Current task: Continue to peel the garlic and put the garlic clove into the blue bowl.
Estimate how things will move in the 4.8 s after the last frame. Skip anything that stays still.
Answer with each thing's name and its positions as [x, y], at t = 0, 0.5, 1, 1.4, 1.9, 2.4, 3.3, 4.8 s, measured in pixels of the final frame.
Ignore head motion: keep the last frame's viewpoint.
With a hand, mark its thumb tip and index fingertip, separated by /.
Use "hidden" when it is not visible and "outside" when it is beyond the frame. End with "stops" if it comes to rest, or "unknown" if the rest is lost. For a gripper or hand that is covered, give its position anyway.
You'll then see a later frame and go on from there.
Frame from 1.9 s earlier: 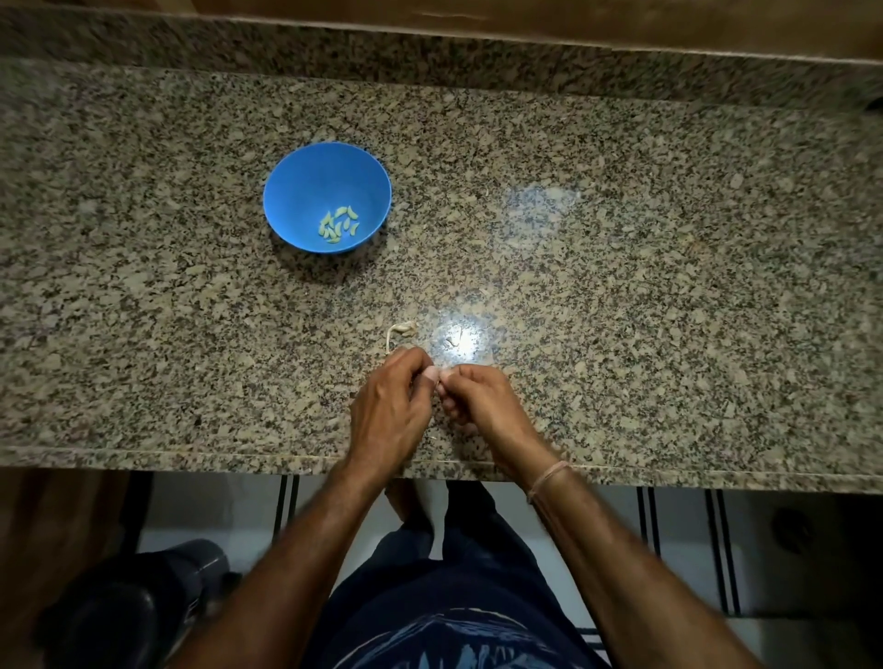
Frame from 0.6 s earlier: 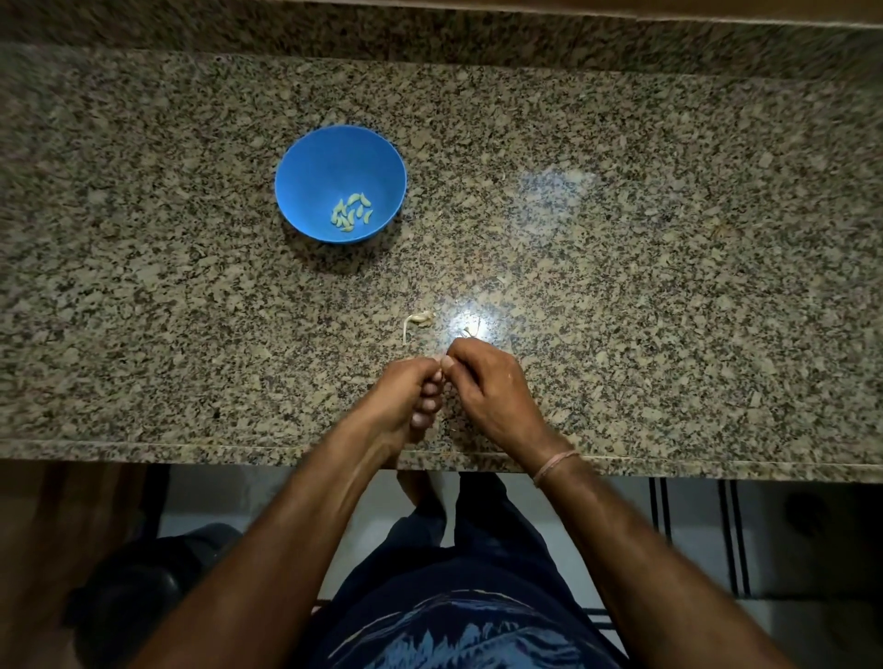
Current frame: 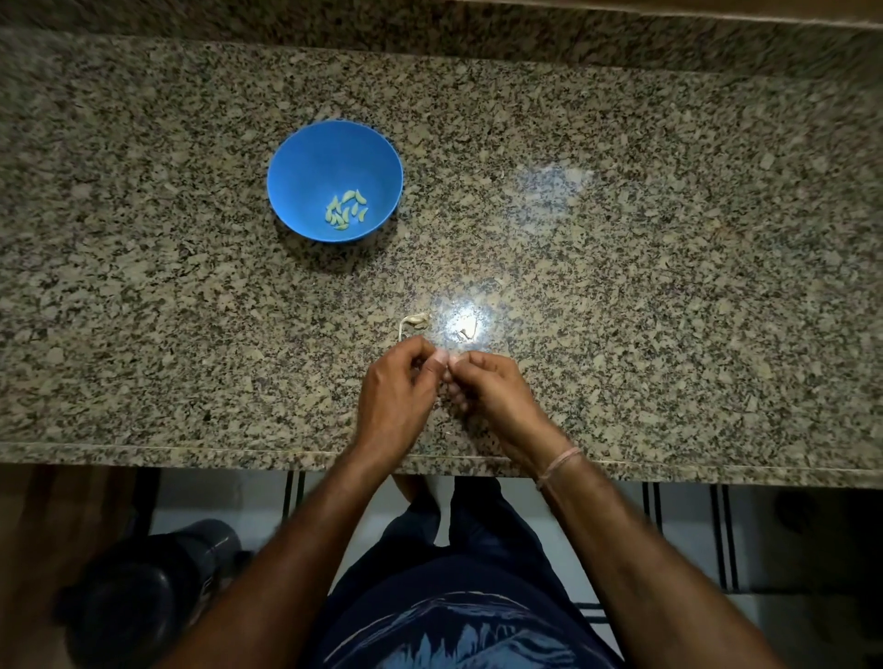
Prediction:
left hand: [440, 350]/[438, 365] [441, 354]/[432, 363] [440, 358]/[442, 368] [435, 348]/[438, 369] [441, 364]/[453, 378] [446, 365]/[451, 375] [442, 353]/[444, 351] [446, 344]/[449, 348]
right hand: [452, 364]/[449, 380] [451, 363]/[455, 376] [462, 361]/[460, 368] [454, 360]/[452, 351] [461, 361]/[460, 366] [460, 359]/[460, 364] [459, 349]/[453, 369] [458, 342]/[459, 353]

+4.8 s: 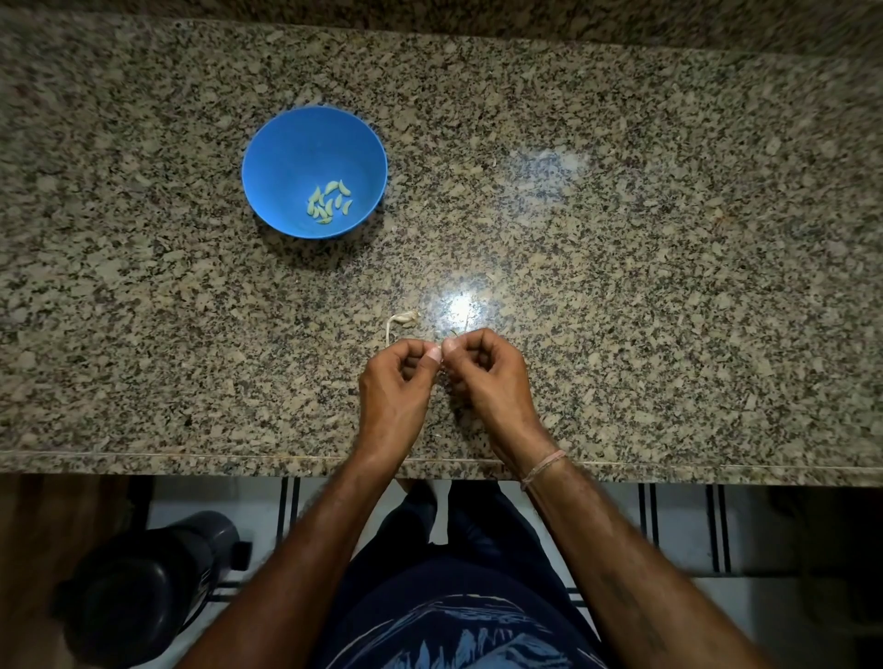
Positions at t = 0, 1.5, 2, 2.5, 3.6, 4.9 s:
small garlic clove: [441, 350] [438, 355] [440, 353] [445, 352] [447, 349] [380, 333]
pinch of garlic skins: hidden hidden hidden [459, 324] [459, 324] [435, 338]
left hand: [434, 345]/[438, 349] [438, 354]/[438, 355] [433, 356]/[439, 358] [439, 352]/[439, 367] [447, 346]/[439, 342] [390, 394]/[376, 373]
right hand: [447, 343]/[448, 354] [447, 359]/[446, 346] [451, 356]/[445, 348] [453, 345]/[451, 359] [456, 345]/[453, 354] [442, 365]/[439, 330]

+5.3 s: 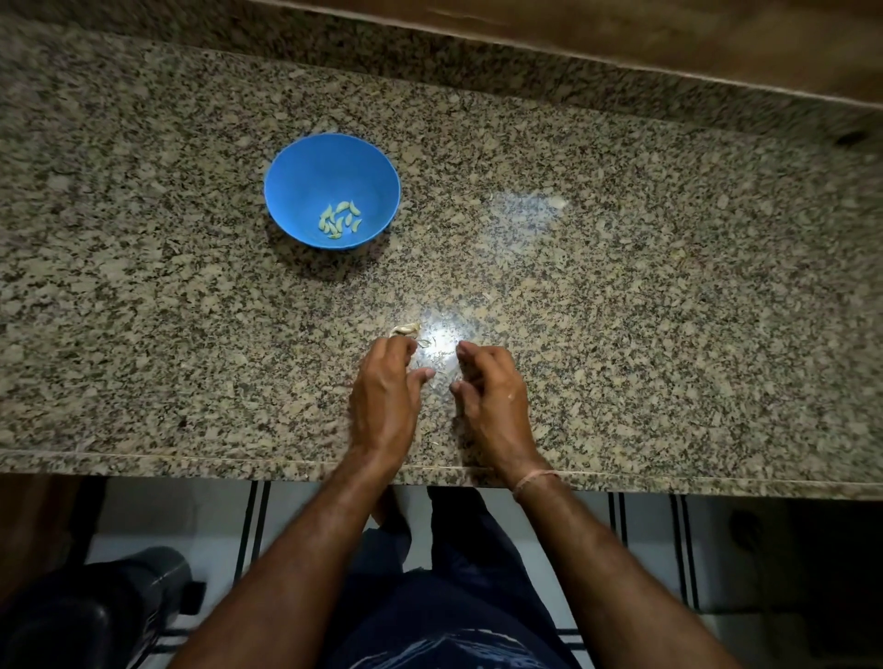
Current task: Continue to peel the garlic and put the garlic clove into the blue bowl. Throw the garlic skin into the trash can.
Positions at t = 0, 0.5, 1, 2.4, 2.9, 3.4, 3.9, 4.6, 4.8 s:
pinch of garlic skins: [459, 349] [484, 356] [473, 353] [444, 380] [245, 531] outside outside hidden hidden
white garlic skin scrap: [422, 387] [437, 380] [452, 373] [404, 398] [199, 557] outside outside hidden hidden
left hand: [429, 373]/[414, 347] [454, 388]/[433, 351] [433, 372]/[432, 366] [400, 402]/[399, 406] [202, 554]/[201, 567] outside outside outside/[41, 668] outside/[19, 662]
right hand: [460, 385]/[463, 343] [488, 381]/[483, 351] [481, 385]/[471, 346] [455, 364]/[446, 374] [253, 509]/[245, 528] outside outside outside outside

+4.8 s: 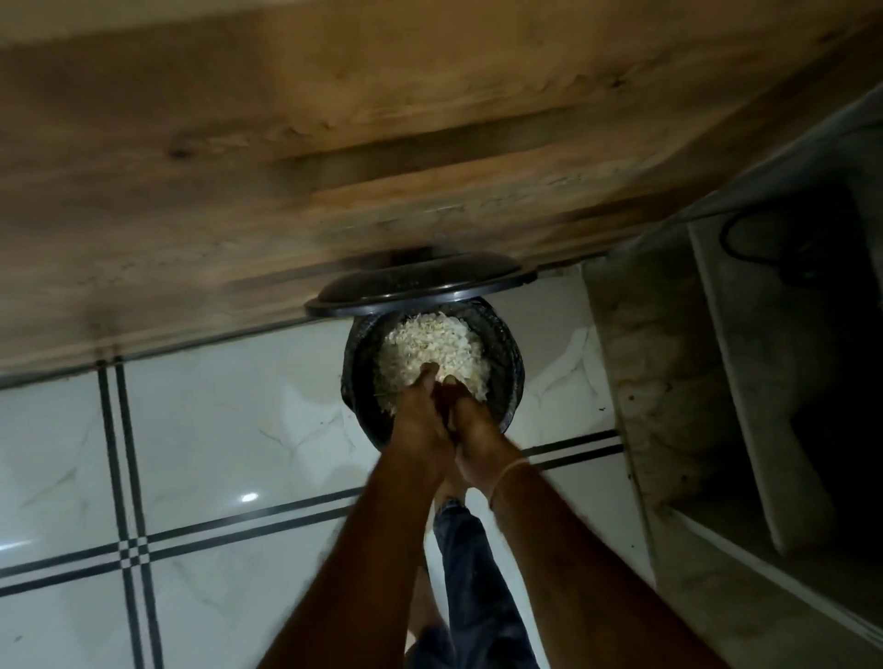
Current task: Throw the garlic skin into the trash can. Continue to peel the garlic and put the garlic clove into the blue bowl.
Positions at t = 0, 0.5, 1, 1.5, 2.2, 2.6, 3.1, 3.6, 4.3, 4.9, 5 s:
left hand: [436, 372]/[451, 377] [473, 438]/[433, 403] unknown
right hand: [444, 373]/[425, 381] [530, 461]/[502, 434] unknown

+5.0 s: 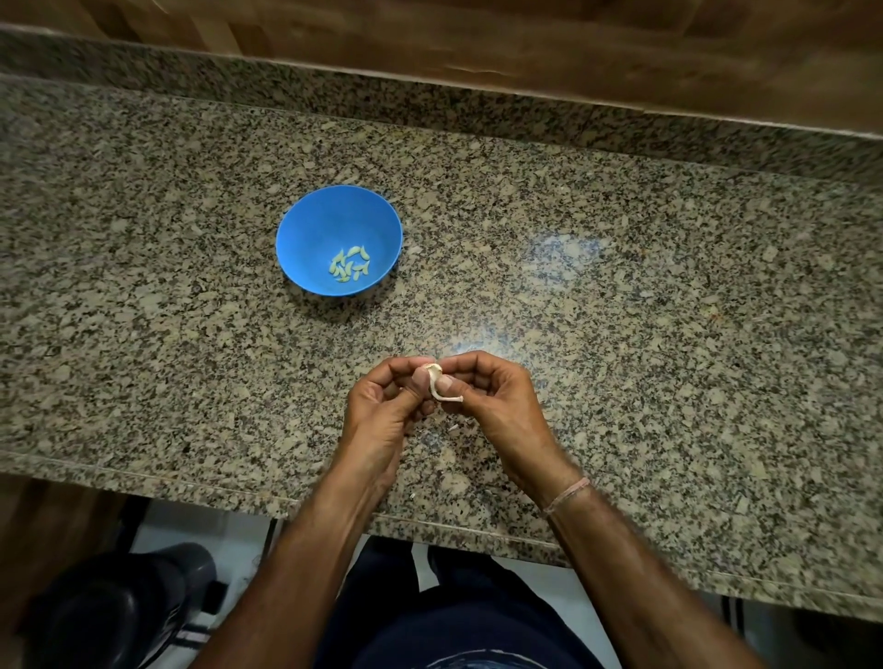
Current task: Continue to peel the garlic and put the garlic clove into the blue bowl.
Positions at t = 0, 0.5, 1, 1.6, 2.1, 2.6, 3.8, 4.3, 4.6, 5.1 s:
garlic bulb remnant with stalk: [436, 378] [427, 399] [406, 408] [429, 406] [423, 401] [434, 404] [421, 400] [415, 359] stops
small garlic clove: hidden hidden hidden hidden hidden hidden [432, 404] [482, 429] [466, 438] [457, 436]
garlic root stub: hidden hidden [445, 400] hidden hidden [471, 405] stops
left hand: [431, 373]/[430, 364] [425, 396]/[425, 387] [397, 401]/[399, 396] [424, 401]/[421, 395] [418, 405]/[418, 394] [429, 403]/[432, 392] [411, 391]/[414, 393] [400, 333]/[398, 333] [409, 390]/[402, 383] [429, 429]/[427, 419]
right hand: [440, 378]/[441, 369] [429, 396]/[432, 395] [459, 402]/[450, 391] [436, 396]/[434, 391] [425, 405]/[428, 404] [431, 407]/[439, 399] [439, 401]/[443, 399] [493, 435]/[491, 423] [468, 437]/[470, 431] [458, 439]/[458, 444]

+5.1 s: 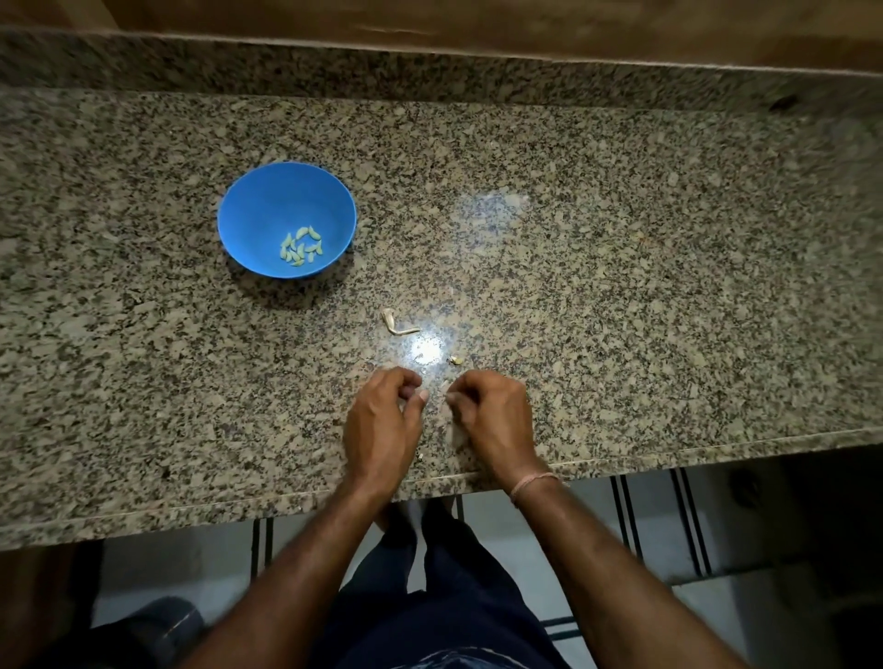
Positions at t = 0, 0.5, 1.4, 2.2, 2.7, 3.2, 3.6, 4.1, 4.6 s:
left hand: [423, 389]/[418, 381] [444, 374]/[443, 386] [445, 378]/[447, 397] [430, 385]/[441, 409] [431, 384]/[444, 411] [442, 384]/[442, 403] [437, 380]/[442, 402] [421, 374]/[438, 408] [423, 382]/[433, 415]
right hand: [452, 393]/[453, 397] [455, 373]/[455, 397] [457, 376]/[466, 398] [445, 389]/[450, 404] [444, 381]/[457, 406] [448, 394]/[459, 413] [445, 377]/[455, 408] [443, 386]/[442, 405] [445, 390]/[454, 409]

